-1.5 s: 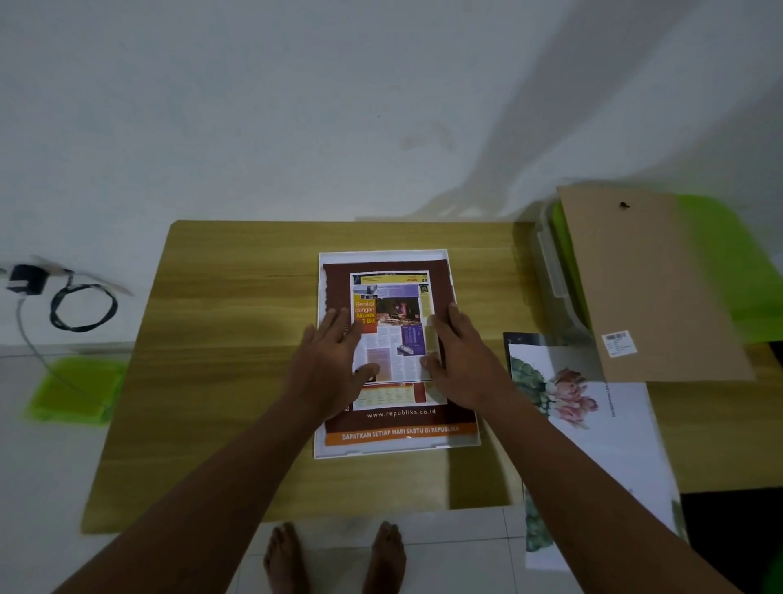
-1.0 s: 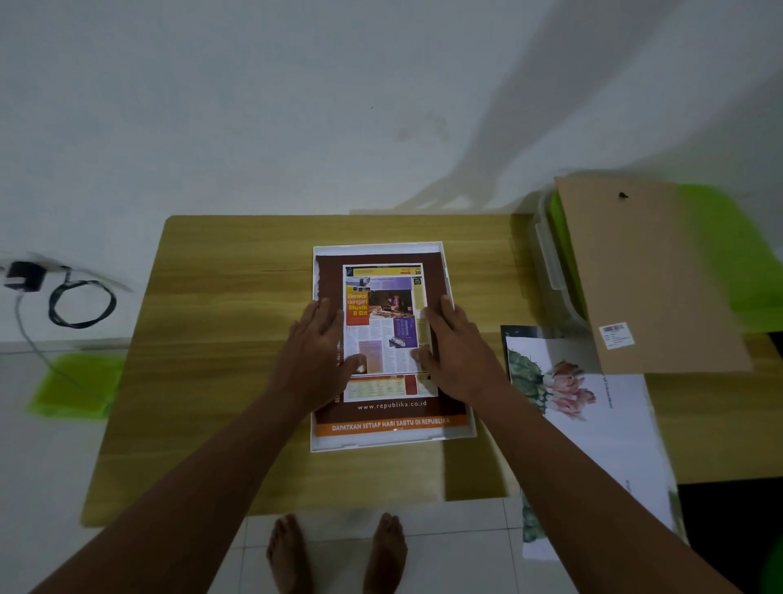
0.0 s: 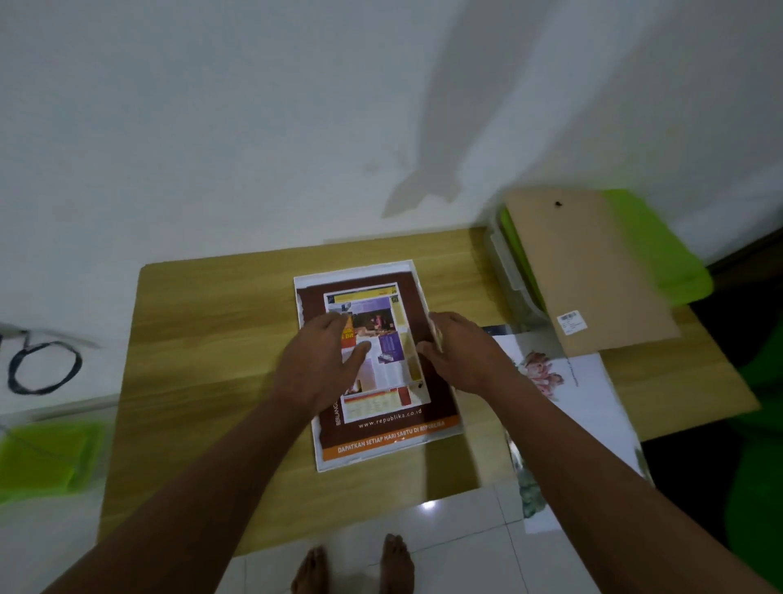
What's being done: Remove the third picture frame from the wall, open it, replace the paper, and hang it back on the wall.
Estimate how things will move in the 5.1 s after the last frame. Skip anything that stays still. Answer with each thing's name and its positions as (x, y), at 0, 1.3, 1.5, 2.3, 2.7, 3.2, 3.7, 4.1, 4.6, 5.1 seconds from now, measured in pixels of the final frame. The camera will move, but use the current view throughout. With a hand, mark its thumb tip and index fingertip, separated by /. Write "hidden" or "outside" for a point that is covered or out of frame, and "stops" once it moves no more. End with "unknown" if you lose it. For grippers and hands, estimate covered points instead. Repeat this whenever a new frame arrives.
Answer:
white picture frame: (371, 359) (371, 359) (371, 359) (371, 359) (371, 359) (371, 359) (368, 345) (367, 336) stops
brown backing board: (585, 268) (599, 270) (601, 272) (382, 342) (375, 355) (375, 347) (369, 345) (368, 336) stops
left hand: (366, 340)/(348, 314) (570, 289)/(537, 252) (562, 289)/(533, 252) (332, 378)/(314, 337) (331, 393)/(314, 356) (357, 392)/(323, 378) (368, 403)/(299, 355) (367, 393)/(309, 343) (379, 402)/(326, 343) (391, 415)/(323, 345)
right hand: (421, 342)/(425, 318) (633, 290)/(650, 266) (634, 291)/(650, 264) (418, 366)/(442, 319) (420, 378)/(439, 334) (416, 367)/(434, 327) (407, 389)/(433, 328) (408, 394)/(428, 322) (412, 409)/(419, 325) (411, 404)/(418, 327)

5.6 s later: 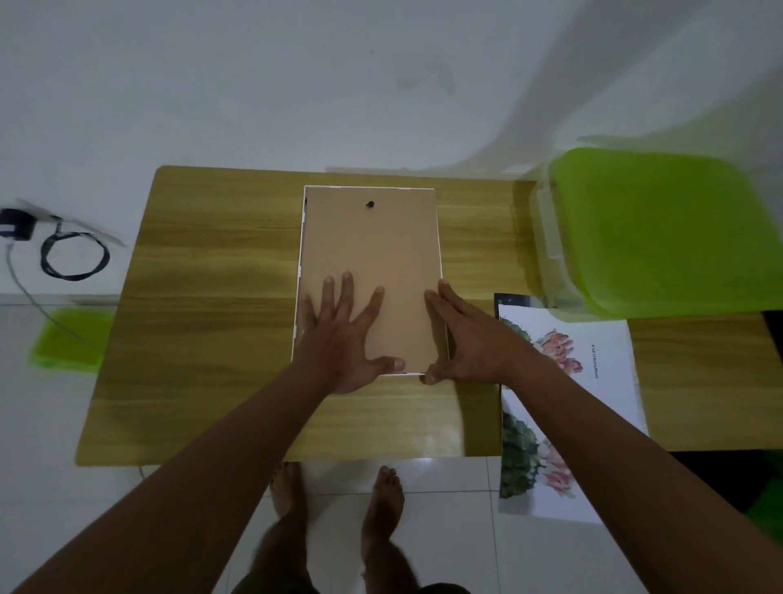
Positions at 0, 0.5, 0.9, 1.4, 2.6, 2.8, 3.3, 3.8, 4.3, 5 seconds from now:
white picture frame: (371, 278) (370, 273) (369, 277) (360, 273) (358, 274) (359, 275) (340, 234) (357, 254) hidden hidden
brown backing board: (371, 278) (370, 274) (369, 279) (361, 277) (359, 279) (361, 279) (358, 260) hidden hidden hidden
left hand: (407, 360)/(379, 282) (405, 353)/(389, 290) (392, 387)/(372, 297) (381, 351)/(343, 263) (344, 300)/(294, 262) (329, 297)/(310, 283) (334, 272)/(323, 173) (301, 220)/(261, 114) unknown
right hand: (422, 382)/(429, 285) (423, 380)/(439, 287) (406, 380)/(425, 285) (390, 313)/(410, 254) (391, 297)/(427, 267) (397, 291)/(429, 253) (350, 133)/(378, 157) (528, 104)/(595, 2) unknown

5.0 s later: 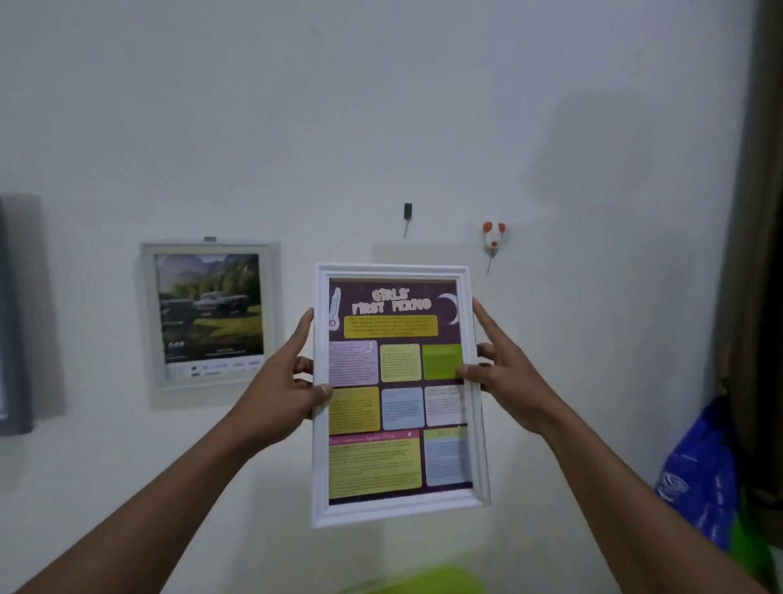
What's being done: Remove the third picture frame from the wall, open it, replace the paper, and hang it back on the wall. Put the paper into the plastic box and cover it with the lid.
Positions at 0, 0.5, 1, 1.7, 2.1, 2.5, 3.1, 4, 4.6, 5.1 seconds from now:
white picture frame: (398, 389) (425, 309) (417, 296) stops
colorful magazine page: (398, 389) (425, 309) (417, 296) stops
left hand: (335, 383)/(316, 302) (379, 307)/(358, 240) (377, 295)/(359, 236) (380, 296)/(357, 246) (375, 294)/(351, 248) (376, 299)/(354, 252) (375, 297)/(355, 252) (379, 298)/(351, 251) (396, 409)/(376, 400) outside
right hand: (457, 363)/(473, 297) (464, 295)/(473, 245) (451, 286)/(465, 244) (451, 289)/(461, 259) (453, 289)/(463, 260) (455, 291)/(466, 261) (458, 291)/(468, 262) (453, 290)/(467, 262) (472, 392)/(480, 373) (485, 590)/(501, 584)

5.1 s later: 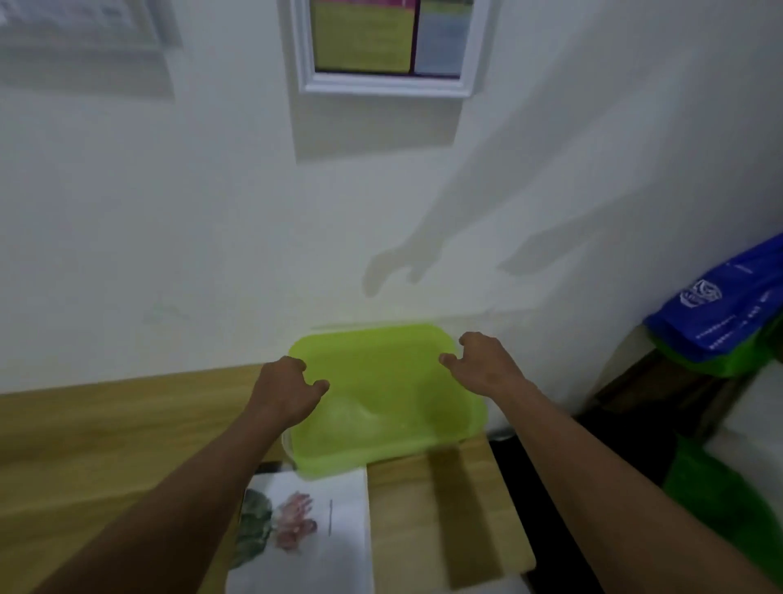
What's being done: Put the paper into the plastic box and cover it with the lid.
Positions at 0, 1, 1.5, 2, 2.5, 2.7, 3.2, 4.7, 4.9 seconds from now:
green plastic lid: (382, 394) (380, 374) (216, 417) (94, 459) (106, 452) (107, 451) (116, 449) stops
stack of papers with cactus print: (300, 557) (300, 557) (300, 557) (300, 557) (300, 557) (300, 557) (300, 557) outside outside
left hand: (328, 379)/(300, 367) (315, 405)/(281, 376) (138, 457)/(117, 407) (13, 503)/outside (22, 490)/(13, 452) (20, 482)/outside (200, 555)/(188, 531) outside/(232, 557) outside/(228, 558)
right hand: (442, 353)/(463, 350) (444, 390)/(466, 367) (325, 422)/(343, 376) (174, 468)/(211, 422) (151, 467)/(210, 424) (178, 446)/(218, 418) (281, 517)/(311, 500) outside/(349, 545) outside/(363, 536)

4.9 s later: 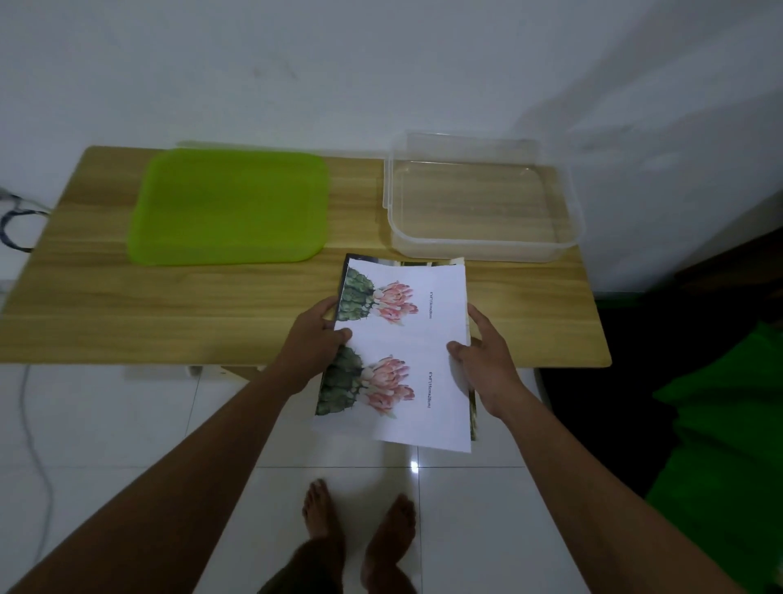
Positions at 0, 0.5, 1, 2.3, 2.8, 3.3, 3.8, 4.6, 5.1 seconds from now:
green plastic lid: (231, 206) (231, 206) (231, 206) (231, 206) (231, 206) (231, 206) (235, 207) (269, 171) (448, 186)
stack of papers with cactus print: (399, 347) (417, 329) (497, 220) (467, 215) (470, 207) stops
left hand: (349, 331)/(346, 296) (359, 304)/(357, 255) (413, 195)/(407, 171) (418, 237)/(386, 166) (419, 232)/(384, 171) (250, 189)/(238, 177) (158, 226)/(131, 199) (161, 172)/(153, 128) (366, 193)/(342, 149)
right hand: (450, 346)/(464, 304) (474, 335)/(485, 295) (554, 205)/(561, 147) (474, 173)/(455, 162) (455, 184)/(458, 174) (335, 163)/(348, 161) (299, 220)/(322, 209) (356, 193)/(379, 151) (538, 193)/(555, 169)

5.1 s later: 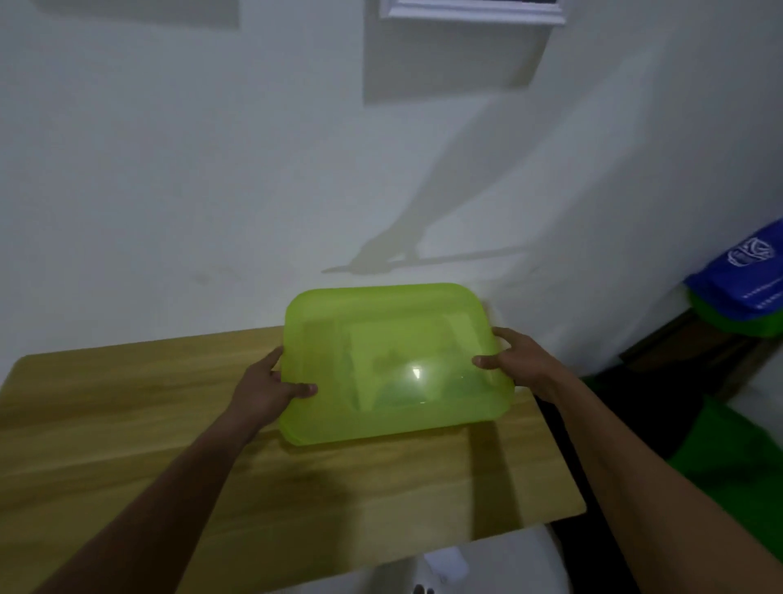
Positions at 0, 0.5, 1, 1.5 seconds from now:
green plastic lid: (394, 361) (432, 351) stops
left hand: (315, 395)/(288, 348) (377, 379)/(342, 343) (370, 375)/(338, 342) (387, 372)/(347, 334)
right hand: (474, 364)/(485, 333) (500, 357)/(507, 334) (494, 350)/(511, 323) (487, 344)/(506, 317)

